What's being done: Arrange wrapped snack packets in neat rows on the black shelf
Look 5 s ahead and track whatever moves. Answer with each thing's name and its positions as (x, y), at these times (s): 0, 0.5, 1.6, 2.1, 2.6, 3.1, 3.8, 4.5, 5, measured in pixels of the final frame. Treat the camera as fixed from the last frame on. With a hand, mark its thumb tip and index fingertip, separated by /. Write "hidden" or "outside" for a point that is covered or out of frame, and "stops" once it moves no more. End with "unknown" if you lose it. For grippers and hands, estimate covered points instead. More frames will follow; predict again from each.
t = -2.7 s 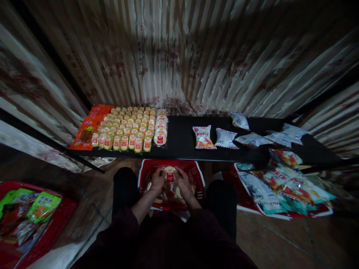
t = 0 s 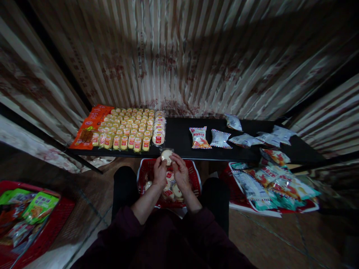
round wrapped cake with red label: (167, 157) (168, 157) (170, 156) (171, 156) (168, 156) (164, 152) (160, 144) (158, 140) (158, 141)
left hand: (167, 160)/(167, 157) (166, 159)/(166, 156) (169, 159)/(169, 154) (169, 162)/(171, 155) (164, 162)/(165, 154) (158, 159)/(160, 150) (159, 157)/(161, 145) stops
right hand: (174, 162)/(170, 157) (175, 161)/(175, 156) (176, 162)/(173, 155) (177, 159)/(173, 155) (174, 157)/(173, 153) (169, 154)/(168, 151) (165, 147)/(164, 144) (163, 144)/(162, 142) (163, 144)/(164, 141)

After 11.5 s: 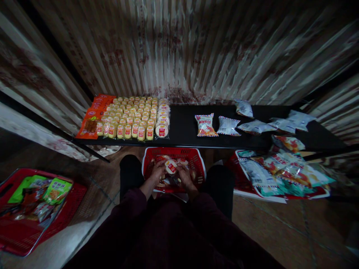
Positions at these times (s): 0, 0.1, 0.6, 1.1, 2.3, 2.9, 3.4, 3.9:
round wrapped cake with red label: (171, 167) (170, 166) (173, 163) (177, 159) (174, 153) (167, 153) (166, 156) (171, 154)
left hand: (167, 166)/(166, 161) (167, 164)/(166, 161) (169, 159)/(169, 158) (174, 158)/(173, 152) (169, 155)/(170, 152) (168, 155)/(168, 154) (165, 153)/(169, 154) (165, 152)/(169, 153)

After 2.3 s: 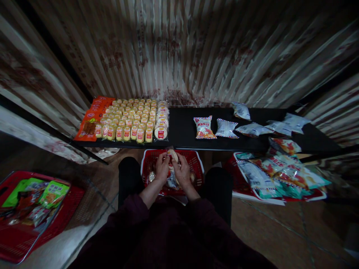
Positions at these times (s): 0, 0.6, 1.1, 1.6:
round wrapped cake with red label: (173, 155) (166, 155) (165, 159) (170, 156)

